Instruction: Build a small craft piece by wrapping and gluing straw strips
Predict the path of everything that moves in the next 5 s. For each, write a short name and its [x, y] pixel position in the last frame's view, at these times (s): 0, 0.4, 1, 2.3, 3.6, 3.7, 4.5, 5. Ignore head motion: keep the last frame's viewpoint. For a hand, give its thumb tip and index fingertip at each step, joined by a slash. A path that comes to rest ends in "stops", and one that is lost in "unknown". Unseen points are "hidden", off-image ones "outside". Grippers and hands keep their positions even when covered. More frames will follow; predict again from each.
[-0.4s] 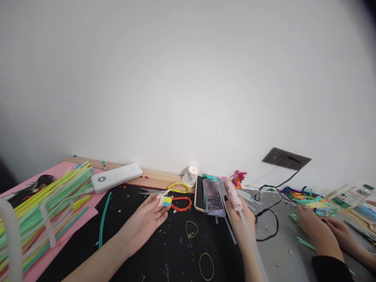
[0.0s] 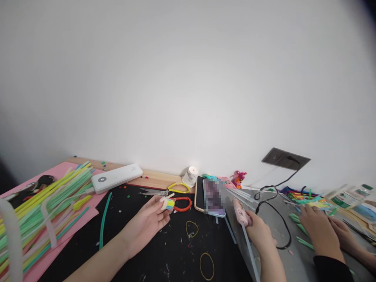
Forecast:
pink hot glue gun: [241, 214] [236, 217] [242, 222] stops
left hand: [165, 202]/[161, 200] [168, 202]/[164, 203] [171, 205]/[168, 208] [167, 201]/[167, 198] [164, 198]/[166, 196] [164, 199]/[165, 196] [170, 203]/[175, 203] [172, 204]/[178, 202]
right hand: [245, 222]/[242, 212] [244, 217]/[243, 207] [182, 208]/[174, 206] [176, 218]/[166, 209] [172, 220]/[161, 207] [172, 220]/[161, 207] [175, 215]/[170, 217] [176, 214]/[170, 214]

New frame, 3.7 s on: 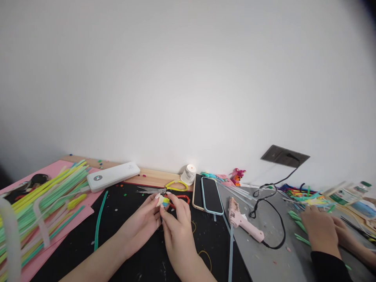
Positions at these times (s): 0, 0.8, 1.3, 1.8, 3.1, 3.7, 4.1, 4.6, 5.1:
small multicolored craft piece: [163, 201] [167, 204] [167, 205] [167, 206] [168, 208] [170, 208] stops
left hand: [160, 197]/[162, 194] [166, 201]/[172, 201] [168, 202]/[175, 200] [168, 202]/[176, 201] [166, 201]/[176, 201] [166, 201]/[171, 200] [169, 212]/[175, 203] [166, 213]/[171, 210] [164, 212]/[171, 209]
right hand: [169, 218]/[157, 205] [172, 213]/[167, 215] [173, 212]/[166, 212] [173, 212]/[167, 211] [172, 215]/[165, 206] [173, 212]/[170, 206] stops

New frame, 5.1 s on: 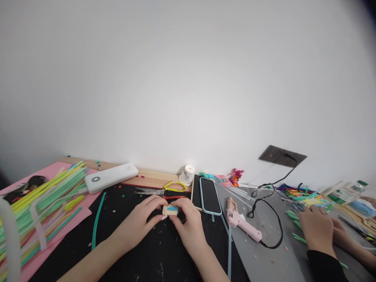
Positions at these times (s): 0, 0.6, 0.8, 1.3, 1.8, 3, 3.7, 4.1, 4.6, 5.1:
left hand: [162, 213]/[169, 210] [162, 212]/[169, 211] [162, 212]/[169, 211] [163, 211]/[169, 208] [163, 211]/[169, 213] [162, 212]/[170, 214] [163, 211]/[172, 206] [163, 210]/[170, 202] [162, 211]/[173, 206] [163, 211]/[173, 206]

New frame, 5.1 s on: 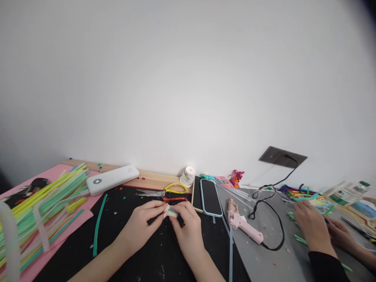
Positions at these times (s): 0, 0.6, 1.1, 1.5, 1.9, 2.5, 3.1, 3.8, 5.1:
small multicolored craft piece: [171, 211] [171, 210] [171, 212] [170, 211] [174, 209] [172, 210] [167, 215] [173, 209] [165, 205]
long cream strip: hidden hidden hidden hidden hidden hidden [65, 194] [107, 189] [105, 229]
left hand: [164, 212]/[174, 208] [166, 213]/[173, 206] [166, 215]/[174, 212] [165, 214]/[173, 215] [129, 179]/[132, 179] [73, 180]/[76, 185] [123, 164]/[124, 164] [162, 167]/[163, 169] [166, 209]/[166, 197]
right hand: [174, 215]/[168, 210] [175, 214]/[171, 208] [174, 215]/[168, 213] [174, 216]/[167, 213] [177, 213]/[172, 209] [177, 214]/[171, 209] [171, 221]/[169, 210] [177, 215]/[174, 207] [250, 228]/[244, 212]

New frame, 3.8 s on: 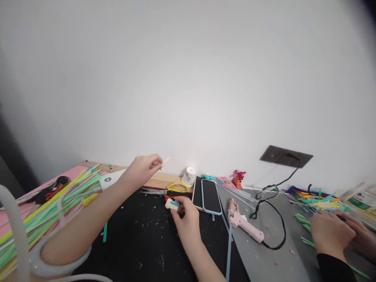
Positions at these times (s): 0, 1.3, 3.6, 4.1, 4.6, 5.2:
pink hot glue gun: [239, 220] [238, 219] hidden [190, 210] stops
small multicolored craft piece: [172, 204] [164, 200] stops
long cream strip: [115, 183] [112, 218] stops
left hand: [162, 165]/[163, 167] [165, 203]/[166, 193] [162, 198]/[167, 196] [161, 198]/[165, 196] [167, 208]/[170, 197] [165, 205]/[169, 196]
right hand: [176, 210]/[173, 202] [250, 227]/[245, 212] unknown

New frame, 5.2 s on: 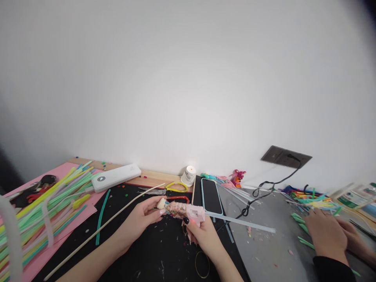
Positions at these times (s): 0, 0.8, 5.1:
right hand: [183, 219]/[187, 221] [183, 221]/[185, 221] [186, 221]/[180, 211]

